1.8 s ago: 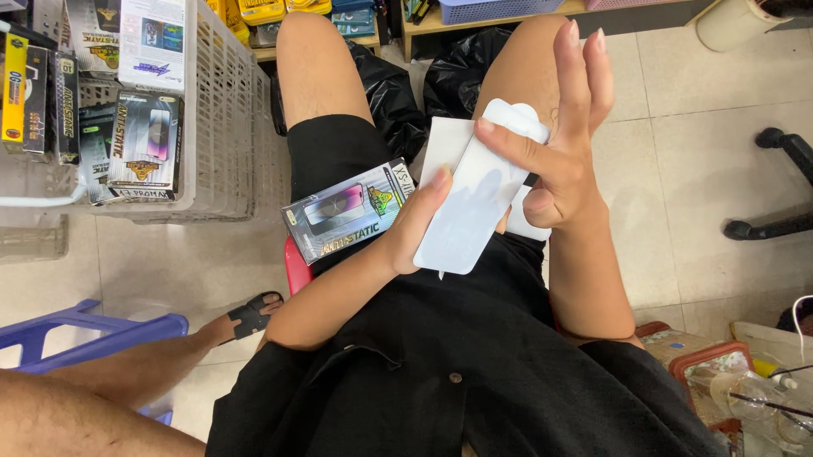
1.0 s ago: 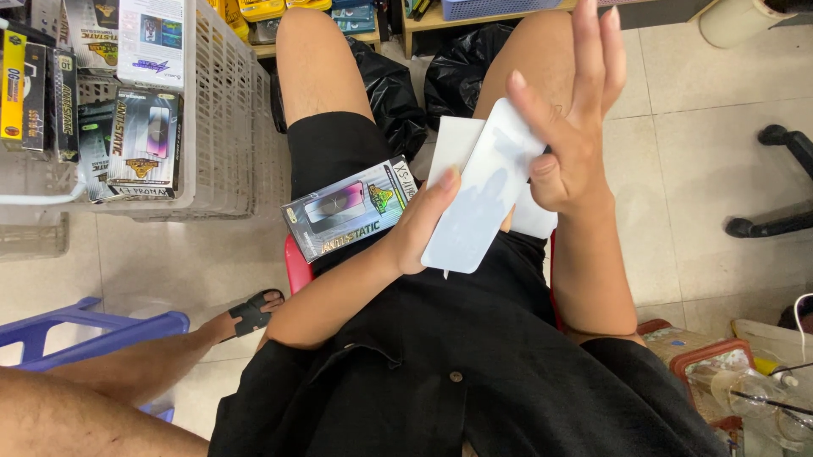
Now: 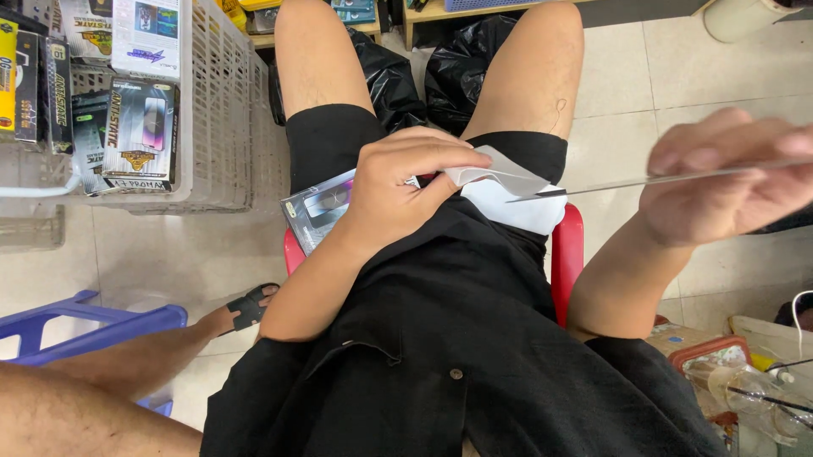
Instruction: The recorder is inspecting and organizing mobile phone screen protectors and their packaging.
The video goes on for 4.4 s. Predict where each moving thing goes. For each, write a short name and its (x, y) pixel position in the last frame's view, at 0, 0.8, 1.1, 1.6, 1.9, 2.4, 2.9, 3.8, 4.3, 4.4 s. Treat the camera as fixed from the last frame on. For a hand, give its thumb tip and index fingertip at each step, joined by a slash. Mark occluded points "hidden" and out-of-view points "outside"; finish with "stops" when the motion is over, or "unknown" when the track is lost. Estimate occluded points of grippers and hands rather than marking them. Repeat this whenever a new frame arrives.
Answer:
silver Anti-Static box labeled XS/11 Pro: (328, 207) (328, 207) (328, 207) (328, 207) (328, 207) (328, 207) (381, 187) (399, 238) (404, 229) (406, 226)
glass screen protector with pale backing: (661, 180) (623, 166) (605, 163) (510, 143) hidden hidden hidden hidden hidden hidden
white paper sleeve: (480, 171) (465, 172) (462, 174) (456, 168) (469, 166) (475, 164) (537, 129) (464, 263) (442, 250) (453, 247)
left hand: (461, 172)/(479, 157) (467, 170)/(476, 150) (473, 172)/(478, 153) (469, 162)/(467, 145) (462, 158)/(461, 140) (480, 185)/(472, 143) (404, 223)/(393, 138) (399, 283)/(428, 209) (388, 256)/(413, 192) (391, 248)/(411, 190)
right hand: (724, 170)/(735, 144) (688, 168)/(750, 143) (661, 160)/(732, 136) (543, 144)/(568, 113) (503, 158)/(517, 134) (492, 161)/(505, 130) (575, 122)/(594, 123) (513, 276)/(524, 257) (480, 258)/(494, 233) (495, 258)/(510, 239)

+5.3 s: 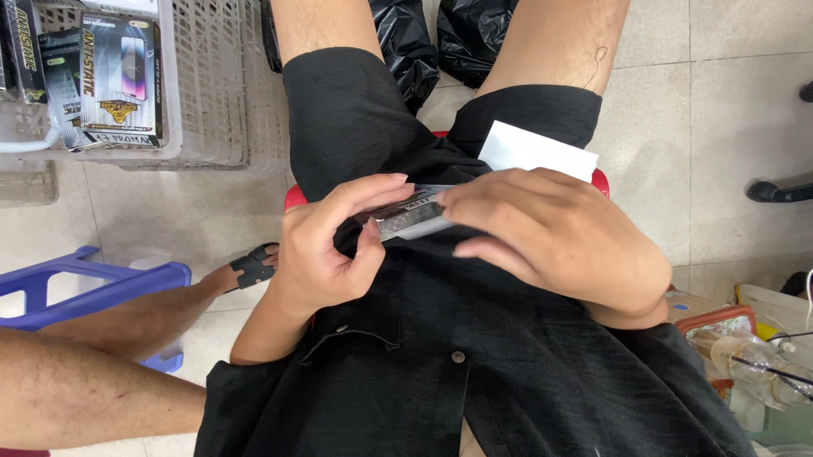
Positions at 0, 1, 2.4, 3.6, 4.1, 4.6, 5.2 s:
silver Anti-Static box labeled XS/11 Pro: (409, 216) (362, 149) (324, 205) stops
glass screen protector with pale backing: hidden hidden (558, 250) (432, 127) (436, 151) (444, 141) (498, 201)
white paper sleeve: (537, 152) (530, 166) (512, 221) (353, 97) (364, 105) (369, 100) (459, 137)
glass screen protector with pale backing: hidden hidden (558, 250) (432, 127) (436, 151) (444, 141) (498, 201)
left hand: (368, 221)/(394, 174) (358, 177)/(394, 129) (517, 249)/(562, 228) (359, 110)/(466, 70) (367, 117)/(466, 71) (374, 109)/(472, 62) (465, 147)/(532, 185)
right hand: (466, 247)/(456, 214) (571, 173)/(580, 151) (583, 185)/(597, 175) (438, 325)/(397, 246) (465, 361)/(411, 282) (446, 333)/(409, 256) (585, 218)/(526, 79)

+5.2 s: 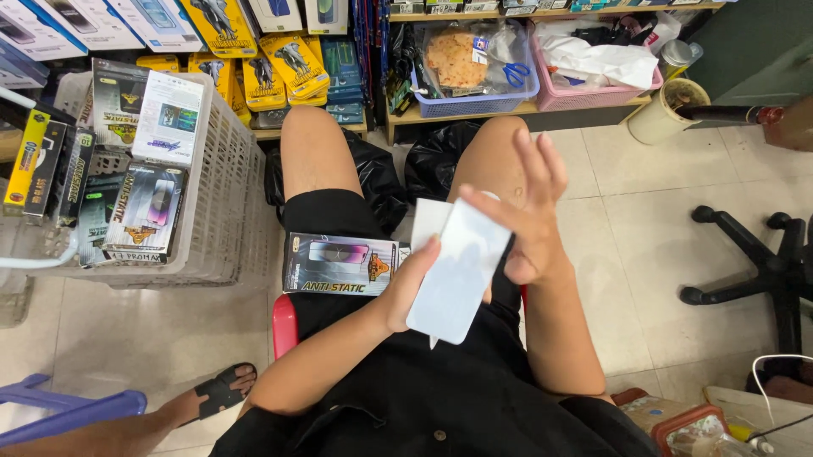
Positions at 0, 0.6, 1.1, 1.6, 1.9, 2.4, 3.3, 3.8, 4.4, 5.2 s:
silver Anti-Static box labeled XS/11 Pro: (343, 265) (343, 265) (343, 265) (343, 265) (343, 265) (343, 265) (358, 263) (416, 272) (459, 307) (445, 273)
glass screen protector with pale backing: (460, 269) (486, 270) (571, 238) (543, 232) (521, 235) (474, 231) hidden hidden hidden hidden
white paper sleeve: (428, 226) (445, 265) (445, 246) (440, 235) (434, 239) (434, 241) (505, 202) (547, 258) (533, 339) hidden
glass screen protector with pale backing: (460, 269) (486, 270) (571, 238) (543, 232) (521, 235) (474, 231) hidden hidden hidden hidden
left hand: (433, 233)/(485, 260) (463, 264)/(471, 252) (455, 248)/(454, 228) (446, 239)/(444, 217) (445, 238)/(445, 226) (438, 238)/(439, 227) (392, 313)/(400, 245) (381, 298)/(425, 232) (454, 339)/(466, 287) (437, 300)/(397, 272)
right hand: (514, 269)/(468, 186) (497, 271)/(492, 255) (655, 236)/(671, 221) (607, 221)/(631, 217) (563, 212)/(597, 204) (480, 229)/(483, 214) (536, 186)/(548, 184) (599, 233)/(609, 224) (588, 361)/(604, 345) (478, 294)/(473, 263)

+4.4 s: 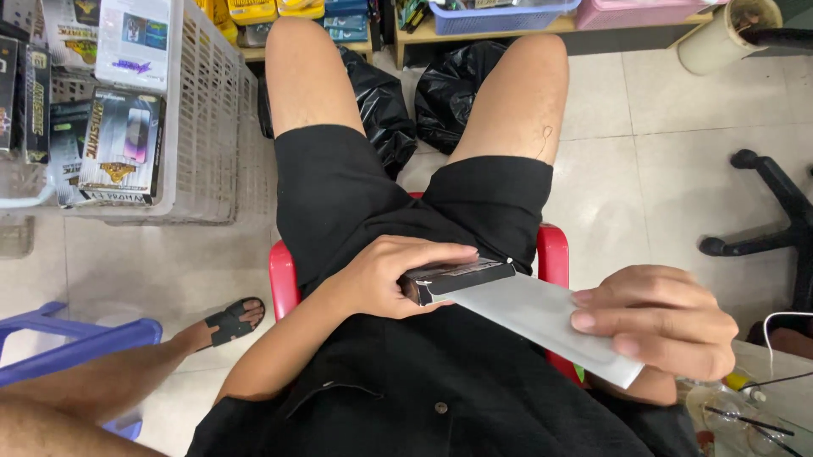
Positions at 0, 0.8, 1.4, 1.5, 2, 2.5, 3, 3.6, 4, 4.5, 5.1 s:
silver Anti-Static box labeled XS/11 Pro: (457, 278) (443, 238) (442, 223) (441, 221) (437, 221) (434, 215) (441, 207) (438, 173) (464, 135) outside outside
left hand: (451, 303)/(468, 249) (435, 260)/(391, 228) (430, 238)/(410, 224) (429, 234)/(410, 220) (434, 246)/(415, 237) (429, 236)/(408, 218) (417, 208)/(415, 172) (474, 165)/(489, 167) (496, 47)/(495, 37) outside outside
right hand: (602, 348)/(622, 331) (481, 256)/(479, 222) (468, 223)/(462, 205) (467, 218)/(460, 202) (467, 211)/(463, 201) (455, 225)/(448, 212) (478, 234)/(479, 180) (509, 188)/(471, 186) (513, 152)/(493, 155) (500, 2)/(488, 4) outside

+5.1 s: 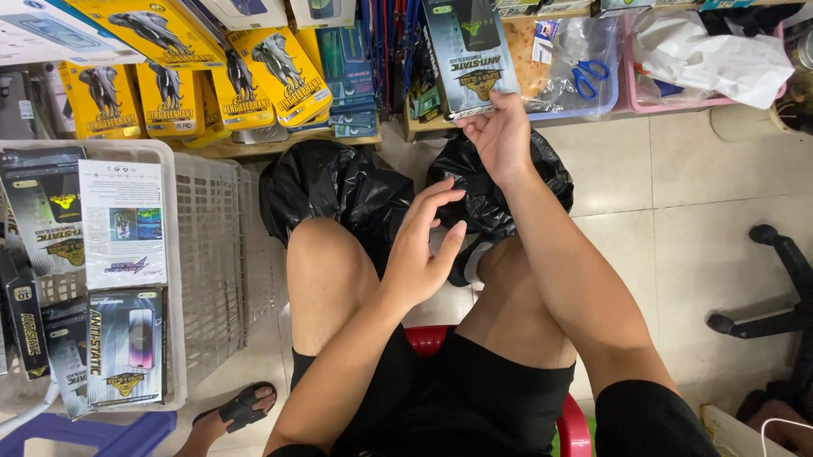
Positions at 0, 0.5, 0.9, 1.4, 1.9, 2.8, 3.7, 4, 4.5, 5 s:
silver Anti-Static box labeled XS/11 Pro: (467, 53) (478, 41) (456, 43) (461, 33) hidden hidden hidden hidden hidden hidden
silver Anti-Static box labeled Pro Max: (126, 348) (126, 348) (126, 348) (126, 348) (126, 348) (126, 348) (94, 325) (104, 333) (243, 415) outside
left hand: (461, 227)/(460, 193) (461, 221)/(459, 186) (462, 217)/(460, 183) (462, 222)/(458, 186) (459, 221)/(455, 185) (388, 200)/(379, 172) (150, 305)/(54, 302) (138, 324)/(60, 332) (242, 430)/(203, 393) outside
right hand: (497, 93)/(477, 88) (508, 76)/(485, 70) (467, 87)/(465, 77) (473, 58)/(462, 58) (451, 51)/(456, 49) (393, 139)/(406, 103) (337, 296)/(317, 272) (324, 326)/(295, 311) (361, 388)/(338, 356) outside

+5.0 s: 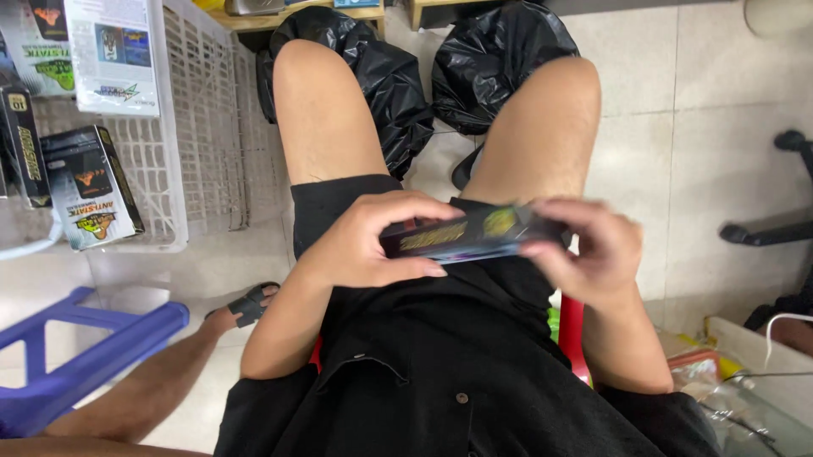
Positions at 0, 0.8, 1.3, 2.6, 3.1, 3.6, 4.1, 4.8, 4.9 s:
silver Anti-Static box labeled Pro Max: (470, 234) (484, 298) (492, 309) (514, 374) (377, 257) (381, 276) (379, 312) (401, 440) (401, 440)
stack of white sleeved screen protectors: hidden hidden hidden (572, 256) (559, 275) (536, 280) (540, 275) outside outside
left hand: (441, 271)/(451, 216) (487, 335)/(459, 274) (482, 310)/(474, 274) (432, 318)/(417, 306) (289, 250)/(281, 203) (325, 282)/(316, 254) (337, 301)/(320, 265) outside/(555, 437) outside/(529, 433)
right hand: (526, 244)/(549, 213) (506, 285)/(484, 247) (538, 289)/(543, 274) (576, 268)/(563, 231) (606, 270)/(612, 238) (588, 268)/(600, 262) (614, 257)/(611, 259) (579, 437)/(612, 442) (569, 438)/(606, 453)

